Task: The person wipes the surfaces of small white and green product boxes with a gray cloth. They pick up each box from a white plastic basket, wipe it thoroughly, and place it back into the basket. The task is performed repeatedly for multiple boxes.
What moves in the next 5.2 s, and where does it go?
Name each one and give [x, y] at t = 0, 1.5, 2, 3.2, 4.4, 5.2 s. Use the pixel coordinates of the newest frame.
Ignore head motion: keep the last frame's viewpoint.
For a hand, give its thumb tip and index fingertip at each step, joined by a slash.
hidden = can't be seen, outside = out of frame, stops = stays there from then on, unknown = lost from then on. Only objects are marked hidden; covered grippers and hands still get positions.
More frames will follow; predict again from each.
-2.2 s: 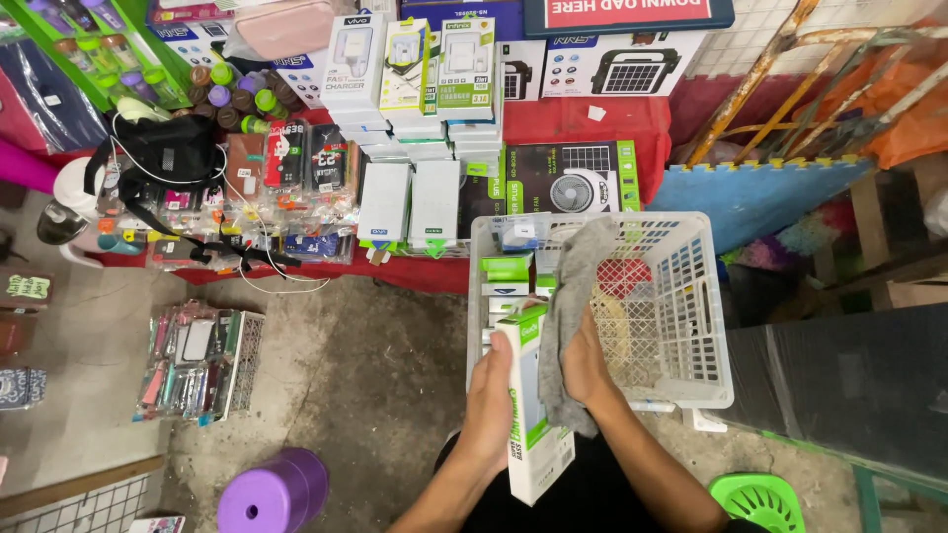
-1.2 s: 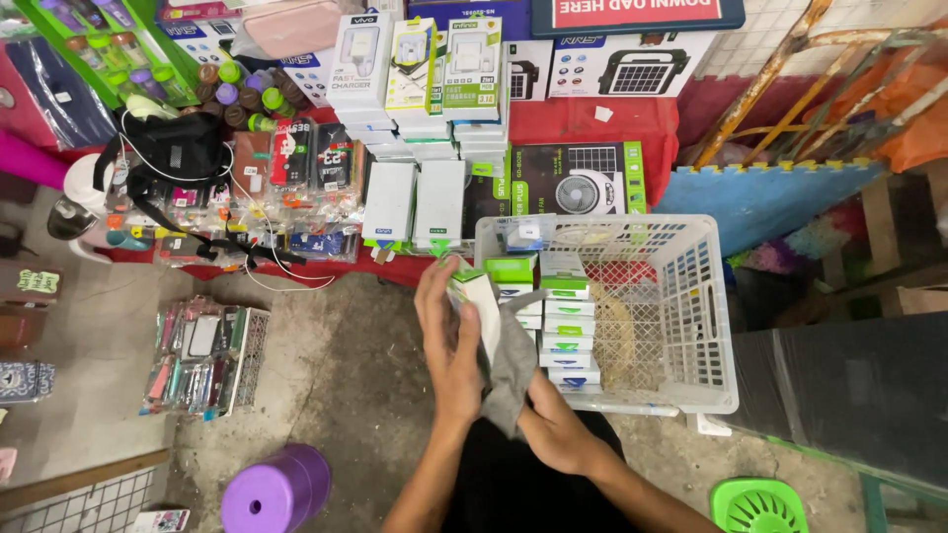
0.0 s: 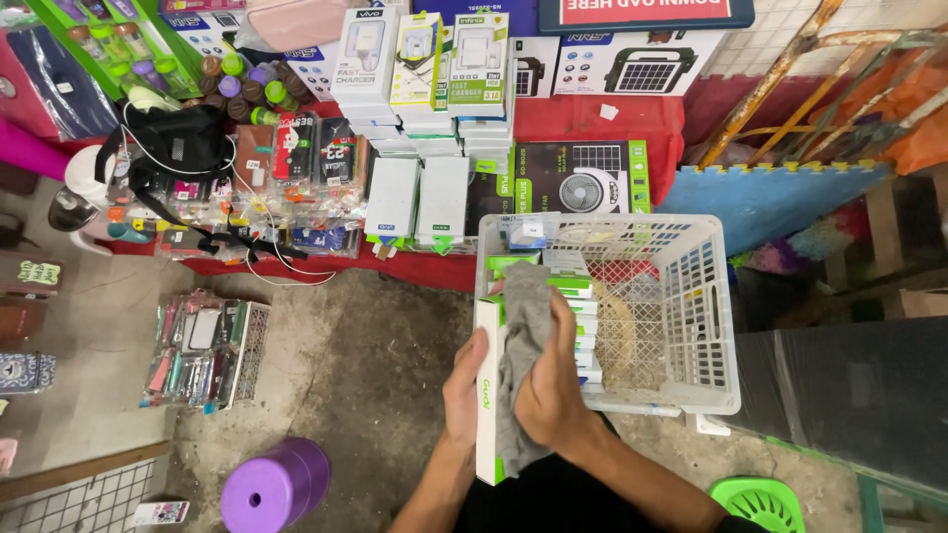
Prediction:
gray cloth: [523, 355] [498, 347] [471, 354] [470, 381] [533, 354] [540, 361]
white and green earphone box: [490, 388] [466, 326] [437, 332] [435, 327] [512, 371] [502, 329]
left hand: [478, 331]/[519, 310] [458, 301]/[463, 250] [397, 294]/[422, 249] [379, 282]/[415, 255] [503, 325]/[502, 279] [463, 280]/[485, 246]
right hand: [528, 353]/[523, 299] [480, 401]/[486, 300] [461, 419]/[456, 340] [477, 426]/[477, 414] [508, 348]/[518, 278] [534, 376]/[529, 340]

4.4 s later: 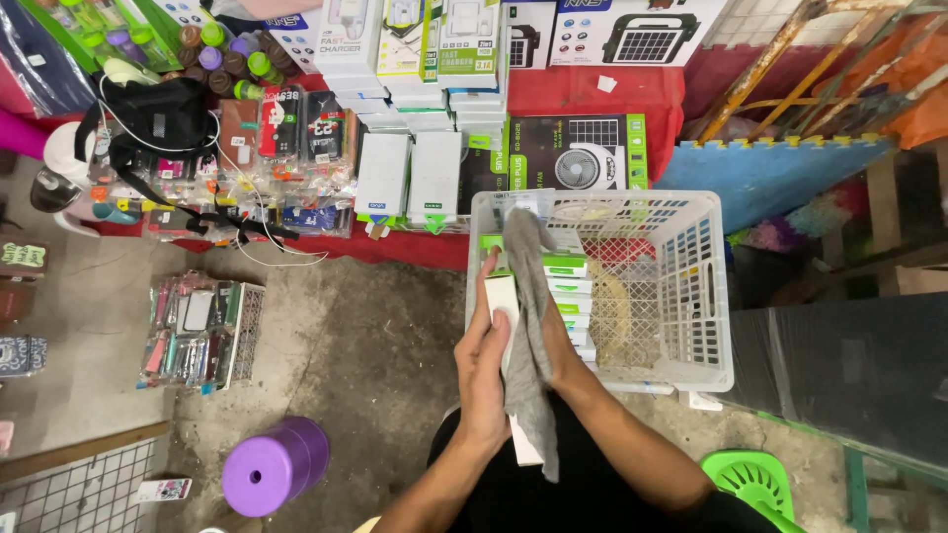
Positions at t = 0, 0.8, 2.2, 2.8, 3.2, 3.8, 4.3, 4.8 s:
gray cloth: [529, 338] [536, 344] [748, 345] [741, 344] [739, 347] [726, 343] [703, 343] [644, 331]
white and green earphone box: [508, 355] [495, 313] [589, 245] [591, 242] [593, 243] [584, 242] [586, 246] [577, 238]
left hand: [498, 309]/[497, 261] [456, 262]/[479, 227] [578, 268]/[604, 239] [581, 272]/[605, 244] [582, 269]/[608, 245] [583, 267]/[600, 240] [593, 275]/[603, 240] [476, 224]/[484, 196]
right hand: [504, 331]/[514, 260] [531, 359]/[525, 323] [803, 343]/[764, 311] [790, 335]/[753, 308] [787, 330]/[745, 302] [782, 332]/[732, 303] [759, 333]/[715, 307] [702, 321]/[663, 300]

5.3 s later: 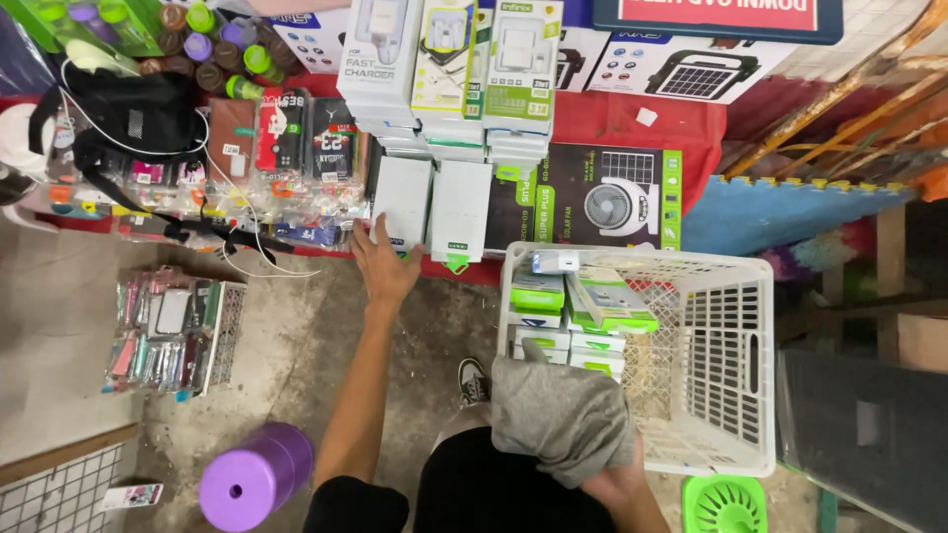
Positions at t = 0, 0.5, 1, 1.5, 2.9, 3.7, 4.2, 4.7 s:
gray cloth: [560, 417] [584, 390] [620, 355] [564, 417] [592, 435] [560, 417] [556, 406] [530, 474]
white and blue Vivo charger box: [400, 203] [397, 208] [406, 455] [534, 436] [541, 439] [513, 428] [530, 480] [492, 413]
left hand: [417, 248]/[378, 213] [412, 248]/[359, 216] [373, 457]/[326, 321] [525, 358]/[573, 353] [538, 378]/[580, 333] [484, 370]/[534, 339] [494, 439]/[500, 346] [444, 383]/[499, 333]
right hand: [617, 404]/[574, 391] [639, 386]/[598, 366] [674, 350]/[630, 324] [540, 467]/[535, 405] [562, 508]/[569, 425] [547, 480]/[543, 407] [546, 434]/[521, 378] outside/[502, 484]

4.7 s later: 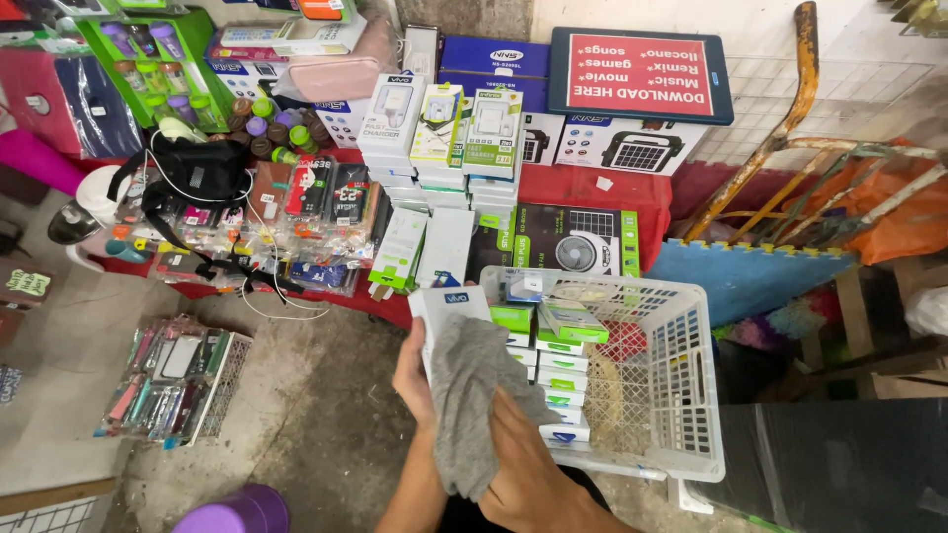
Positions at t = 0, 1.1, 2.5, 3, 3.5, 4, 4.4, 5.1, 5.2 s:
gray cloth: [474, 397] [532, 387] [493, 386] [491, 371] [508, 358] [476, 389] [502, 402] [519, 380] [524, 376]
white and blue Vivo charger box: [449, 355] [512, 391] [467, 346] [476, 355] [478, 376] [442, 345] [449, 354] [488, 379] [494, 382]
left hand: [413, 324]/[457, 294] [493, 352]/[485, 317] [417, 334]/[452, 282] [449, 348]/[479, 316] [463, 365]/[457, 311] [396, 331]/[445, 294] [396, 324]/[454, 296] [487, 374]/[485, 330] [494, 379]/[483, 332]
right hand: [465, 454]/[450, 399] [513, 378]/[496, 349] [471, 446]/[457, 389] [472, 441]/[455, 364] [492, 375]/[490, 322] [478, 464]/[460, 395] [505, 434]/[496, 411] [503, 398]/[496, 340] [511, 386]/[506, 334]

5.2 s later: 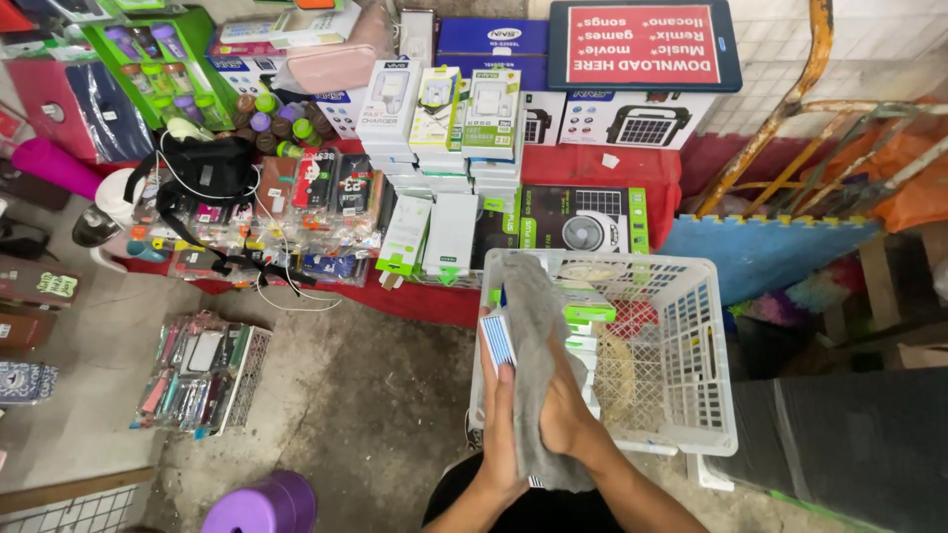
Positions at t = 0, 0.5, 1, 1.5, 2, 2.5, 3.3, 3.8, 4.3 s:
gray cloth: [533, 363] [551, 383] [597, 390] [667, 392] [645, 395] [680, 391] [603, 337] [606, 387] [598, 420]
white and blue Vivo charger box: [502, 370] [522, 347] [564, 343] [662, 386] [609, 337] [633, 333] [593, 287] [591, 294] [586, 304]
left hand: [501, 367]/[490, 321] [510, 332]/[499, 291] [532, 310]/[562, 289] [660, 356]/[638, 321] [576, 308]/[577, 287] [614, 340]/[548, 301] [607, 317]/[587, 282] [572, 328]/[596, 293] [560, 326]/[589, 289]
right hand: [520, 374]/[513, 322] [536, 422]/[542, 355] [597, 430]/[590, 408] [660, 384]/[644, 355] [636, 408]/[634, 379] [680, 371]/[675, 361] [612, 335]/[598, 320] [591, 367]/[594, 379] [578, 389]/[568, 397]

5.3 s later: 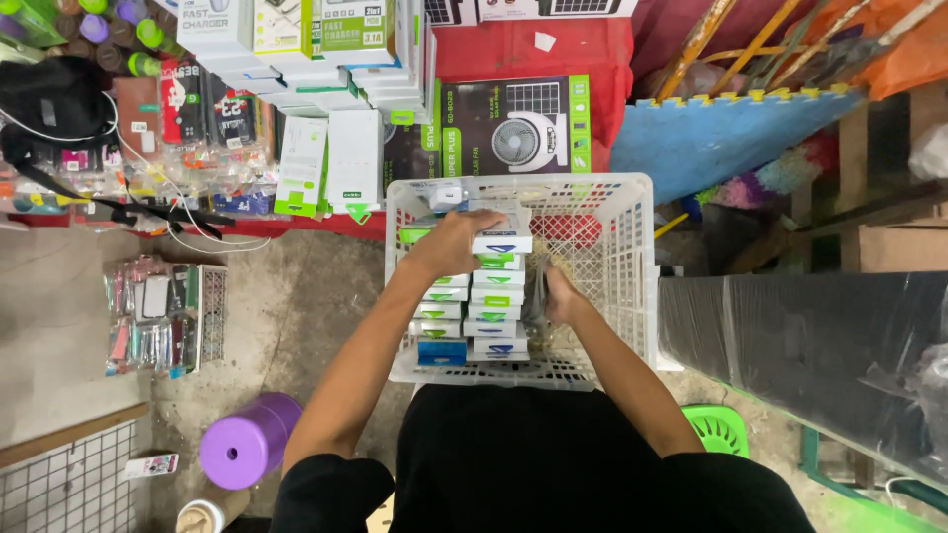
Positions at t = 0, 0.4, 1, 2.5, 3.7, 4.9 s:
gray cloth: [536, 301] [528, 307] [533, 300] hidden [536, 333] [540, 338]
white and blue Vivo charger box: [502, 231] [504, 231] [511, 229] [485, 223] [500, 233] [500, 233]
left hand: [478, 261]/[503, 219] [480, 263]/[504, 220] [493, 261]/[513, 222] [405, 294]/[395, 282] [486, 380]/[487, 355] [482, 373]/[479, 367]
right hand: [541, 258]/[511, 275] [515, 283]/[500, 286] [532, 270]/[539, 268] [518, 238]/[510, 213] [538, 355]/[540, 338] [535, 350]/[548, 351]

